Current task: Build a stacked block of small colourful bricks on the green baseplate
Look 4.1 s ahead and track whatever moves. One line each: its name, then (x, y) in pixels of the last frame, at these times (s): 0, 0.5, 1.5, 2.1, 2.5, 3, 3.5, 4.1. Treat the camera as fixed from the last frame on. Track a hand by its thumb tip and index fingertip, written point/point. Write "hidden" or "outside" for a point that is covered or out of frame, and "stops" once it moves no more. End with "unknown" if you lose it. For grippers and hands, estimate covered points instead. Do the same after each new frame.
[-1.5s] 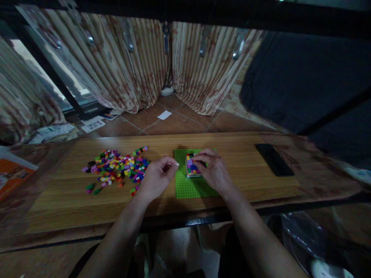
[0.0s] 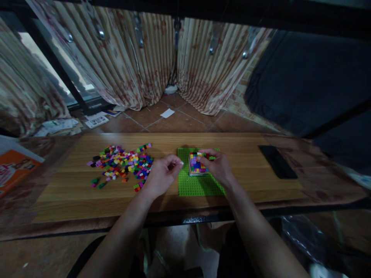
small white brick: (182, 164) (186, 164) (201, 159) (199, 162) hidden hidden hidden hidden
left hand: (183, 166)/(182, 168) (187, 166)/(187, 168) (187, 164)/(186, 163) (186, 165)/(185, 164) (187, 165)/(185, 164) (186, 165)/(185, 164) (186, 165)/(185, 165) (193, 176)/(192, 159)
right hand: (197, 157)/(198, 153) (203, 154)/(201, 153) (204, 161)/(200, 162) (201, 163)/(198, 165) (199, 161)/(198, 165) (200, 162)/(198, 166) (199, 160)/(200, 163) (197, 158)/(199, 148)

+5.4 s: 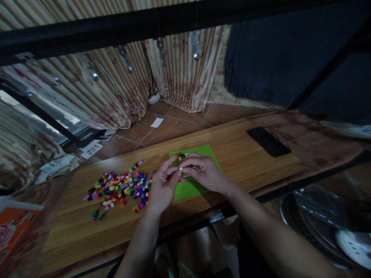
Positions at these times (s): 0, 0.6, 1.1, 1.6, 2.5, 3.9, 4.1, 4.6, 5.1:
small white brick: (180, 169) (188, 159) (188, 161) (188, 159) hidden hidden hidden hidden hidden
small lavender brick: hidden hidden hidden hidden hidden (161, 164) (172, 169) (177, 166) (183, 161)
small orange brick: hidden hidden hidden hidden hidden hidden (170, 179) (176, 176) hidden
small dark green brick: hidden hidden hidden hidden hidden hidden (172, 176) (173, 181) (174, 168)
left hand: (185, 171)/(180, 158) (181, 176)/(180, 163) (183, 179)/(184, 161) (182, 178)/(184, 161) (178, 177)/(180, 162) (161, 169)/(163, 165) (172, 176)/(173, 168) (176, 167)/(180, 174) (175, 165)/(175, 173)
right hand: (182, 170)/(178, 171) (189, 161)/(187, 161) (188, 159)/(188, 160) (186, 159)/(188, 157) (187, 157)/(188, 156) (179, 164)/(173, 155) (175, 172)/(166, 169) (180, 168)/(170, 166) (184, 160)/(184, 158)

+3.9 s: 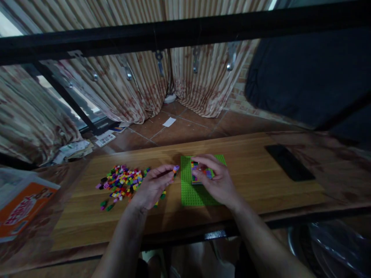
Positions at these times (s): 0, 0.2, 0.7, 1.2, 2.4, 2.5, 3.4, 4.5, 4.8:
small lavender brick: (176, 168) (186, 175) (191, 174) (200, 169) (204, 165) (204, 167) stops
small orange brick: hidden (182, 185) (189, 183) hidden (177, 170) (177, 171) (178, 172) (180, 172) (182, 172)
small dark green brick: hidden (185, 182) (185, 187) (188, 174) (175, 178) (175, 179) (176, 179) stops
left hand: (175, 173)/(176, 168) (185, 182)/(186, 174) (191, 173)/(192, 181) (190, 172)/(188, 179) (178, 173)/(181, 171) (178, 173)/(181, 171) (179, 174)/(181, 172) (182, 174)/(183, 173) (183, 172)/(184, 173)
right hand: (194, 171)/(190, 161) (190, 179)/(181, 175) (194, 175)/(185, 172) (201, 169)/(201, 167) (206, 166)/(203, 166) (208, 167)/(204, 169) (207, 169)/(203, 171) (200, 167)/(200, 158) (208, 161)/(209, 152)

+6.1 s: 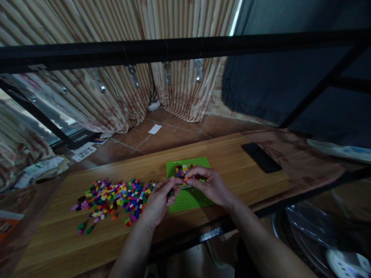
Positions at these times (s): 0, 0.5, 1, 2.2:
small orange brick: (186, 179) (201, 162) (195, 168) (192, 168)
right hand: (187, 181)/(185, 180) (200, 166)/(197, 162) (197, 170)/(193, 170) (190, 173)/(192, 165)

